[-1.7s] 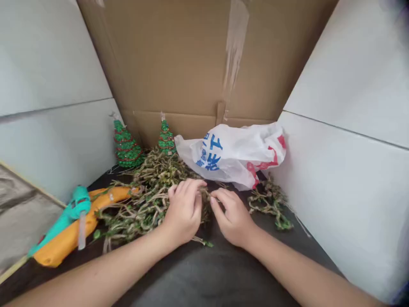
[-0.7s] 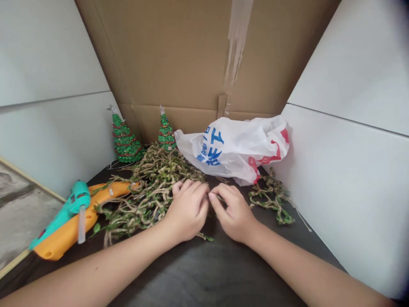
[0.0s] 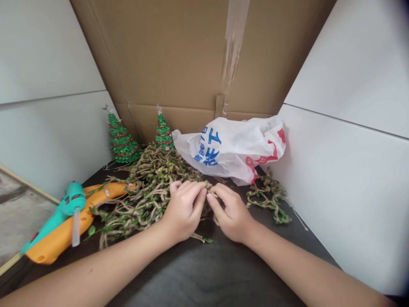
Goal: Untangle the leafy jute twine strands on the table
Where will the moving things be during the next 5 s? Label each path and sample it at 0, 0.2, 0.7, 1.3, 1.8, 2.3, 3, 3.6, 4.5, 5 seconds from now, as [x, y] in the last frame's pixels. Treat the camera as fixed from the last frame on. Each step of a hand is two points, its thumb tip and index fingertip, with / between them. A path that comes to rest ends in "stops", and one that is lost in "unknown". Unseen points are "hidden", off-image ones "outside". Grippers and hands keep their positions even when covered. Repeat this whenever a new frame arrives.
leafy jute twine strand: [209, 189] [207, 191] [208, 193] hidden hidden [221, 204] [214, 197] [208, 189] stops
left hand: [204, 191]/[209, 190] [203, 189]/[206, 196] [204, 195]/[205, 202] [209, 213]/[229, 199] [210, 220]/[233, 200] [208, 206]/[224, 190] [211, 200]/[204, 214] [206, 196]/[215, 190] [206, 195]/[199, 208] [204, 195]/[199, 208]
right hand: [209, 196]/[208, 203] [209, 198]/[207, 205] [211, 199]/[209, 206] [209, 200]/[206, 202] [211, 202]/[205, 203] [213, 199]/[209, 202] [215, 190]/[215, 196] [208, 196]/[208, 201] [205, 205]/[205, 210] [203, 204]/[207, 211]

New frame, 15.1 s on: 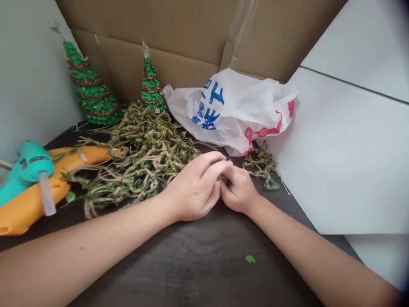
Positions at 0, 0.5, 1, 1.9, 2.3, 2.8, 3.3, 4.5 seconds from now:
leafy jute twine strand: [221, 164] [217, 167] [216, 166] [214, 164] [211, 160] [207, 156] [211, 163] [218, 161]
left hand: [216, 182]/[231, 167] [202, 164]/[210, 159] [208, 175]/[226, 159] [211, 174]/[225, 168] [209, 164]/[213, 167] [208, 158]/[203, 173] [211, 166]/[202, 178] [207, 165]/[211, 161]
right hand: [216, 178]/[215, 180] [217, 171]/[213, 169] [214, 175]/[211, 177] [220, 164]/[212, 166] [210, 172]/[206, 169] [212, 170]/[202, 160] [217, 167]/[208, 165] [219, 164]/[214, 155]

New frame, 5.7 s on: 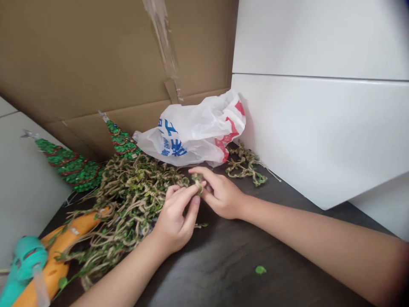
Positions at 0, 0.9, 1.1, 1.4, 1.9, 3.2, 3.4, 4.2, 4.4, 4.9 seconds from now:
leafy jute twine strand: [199, 183] [190, 181] [189, 181] [193, 175] [192, 177] [224, 170] [227, 178] [201, 198] [201, 202] [208, 210]
left hand: [197, 200]/[205, 186] [190, 192]/[194, 177] [189, 189]/[194, 179] [193, 191]/[198, 189] [190, 189]/[193, 195] [205, 211]/[216, 197] [207, 217]/[223, 206] [225, 240]/[235, 237] [225, 238]/[233, 238] [265, 287]/[270, 289]
right hand: [198, 189]/[189, 172] [195, 188]/[192, 194] [195, 188]/[198, 195] [197, 193]/[193, 170] [199, 192]/[204, 190] [229, 154]/[230, 158] [226, 155]/[225, 160] [194, 203]/[200, 196] [198, 204]/[201, 195] [208, 212]/[204, 200]

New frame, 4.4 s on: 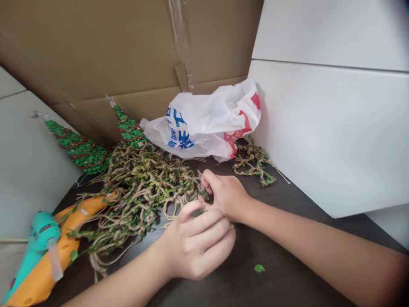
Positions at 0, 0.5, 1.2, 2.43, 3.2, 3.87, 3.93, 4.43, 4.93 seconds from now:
leafy jute twine strand: [204, 194] [211, 203] [211, 206] [390, 52] [300, 146] [260, 168] stops
leafy jute twine strand: hidden hidden hidden [329, 164] [231, 225] [233, 216] [232, 216] [221, 218] [301, 97]
left hand: [228, 234]/[236, 234] [264, 284]/[267, 285] [269, 285]/[273, 289] [246, 269]/[259, 257] [221, 215]/[229, 205] [221, 217]/[228, 211] [218, 215]/[223, 200] [216, 228]/[221, 213] [220, 226]/[228, 210]
right hand: [201, 196]/[205, 187] [211, 204]/[207, 192] [210, 205]/[207, 195] outside/[377, 28] [392, 65]/outside unknown

